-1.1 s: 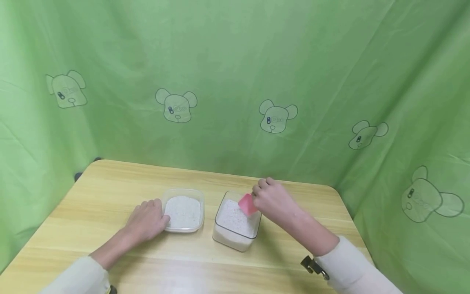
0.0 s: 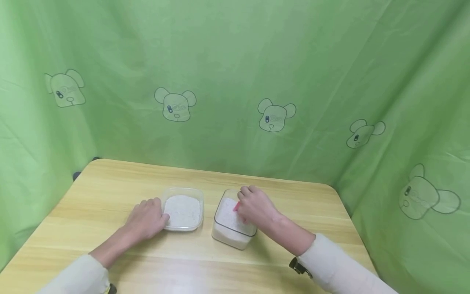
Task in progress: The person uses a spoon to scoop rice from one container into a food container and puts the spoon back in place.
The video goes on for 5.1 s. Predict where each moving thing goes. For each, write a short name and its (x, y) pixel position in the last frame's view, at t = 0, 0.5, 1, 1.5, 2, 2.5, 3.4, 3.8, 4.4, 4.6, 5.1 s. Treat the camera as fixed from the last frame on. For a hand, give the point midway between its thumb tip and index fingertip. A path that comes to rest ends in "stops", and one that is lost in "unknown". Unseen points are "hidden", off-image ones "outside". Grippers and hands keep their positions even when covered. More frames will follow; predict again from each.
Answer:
pink plastic scoop: (237, 207) (235, 209) (256, 196) (256, 196) (235, 210) stops

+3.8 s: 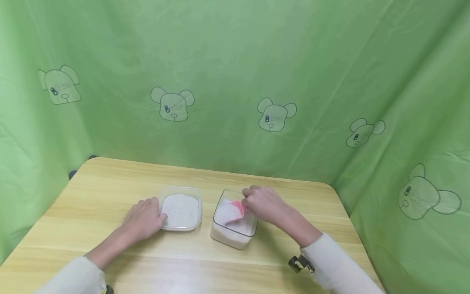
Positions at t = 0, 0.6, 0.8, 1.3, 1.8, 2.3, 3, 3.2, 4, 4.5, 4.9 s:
pink plastic scoop: (236, 210) (237, 210) (237, 210) (238, 209) (238, 207) (236, 204) (223, 200) (221, 198) (212, 194) (209, 195) (208, 196)
right hand: (258, 206) (258, 208) (259, 209) (261, 209) (260, 205) (258, 202) (248, 201) (244, 199) (235, 194) stops

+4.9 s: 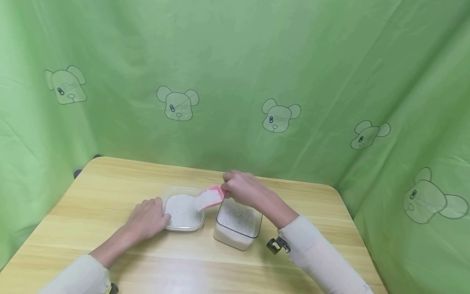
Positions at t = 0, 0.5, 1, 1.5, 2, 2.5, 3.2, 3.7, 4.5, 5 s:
pink plastic scoop: (211, 197) (211, 198) (212, 196) (211, 193) (209, 191) (206, 189) (216, 184) (233, 188) (245, 201) (242, 210)
right hand: (237, 195) (237, 194) (237, 191) (237, 189) (236, 185) (231, 181) (244, 175) (260, 183) (274, 192) (269, 198)

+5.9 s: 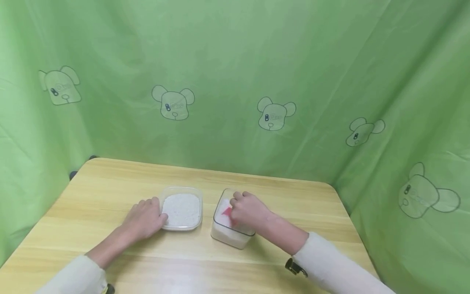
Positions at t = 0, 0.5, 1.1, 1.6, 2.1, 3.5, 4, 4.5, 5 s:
right hand: (251, 214) (245, 214) (249, 219) (247, 221) (247, 221) (258, 207) (258, 209) (260, 210) (261, 205)

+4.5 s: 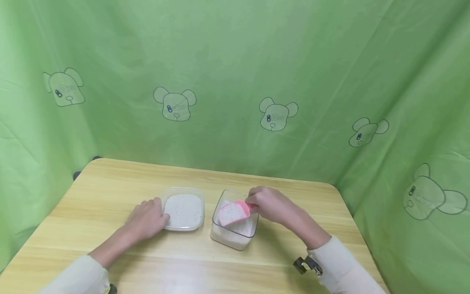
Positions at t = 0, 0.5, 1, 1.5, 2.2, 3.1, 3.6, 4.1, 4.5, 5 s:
pink plastic scoop: (236, 212) (237, 209) (234, 201) (225, 195) (211, 190) (201, 191) (198, 192) (195, 192) stops
right hand: (262, 211) (262, 206) (259, 200) (249, 193) (236, 189) (227, 189) (225, 188) (222, 187) (221, 185) (217, 183)

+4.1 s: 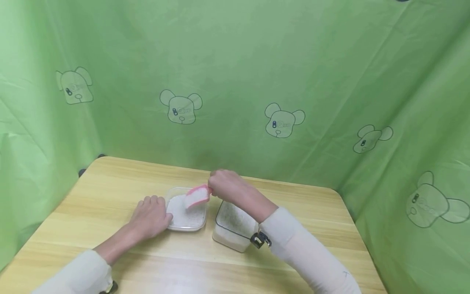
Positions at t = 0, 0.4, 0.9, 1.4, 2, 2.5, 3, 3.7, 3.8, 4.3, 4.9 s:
pink plastic scoop: (198, 196) (197, 195) (197, 193) (199, 190) (209, 190) (224, 189) (235, 200) (241, 216) (240, 217) (237, 220) (234, 220)
right hand: (225, 192) (225, 190) (221, 188) (225, 184) (239, 185) (250, 185) (261, 195) (268, 206) (267, 208) (263, 214) (260, 216)

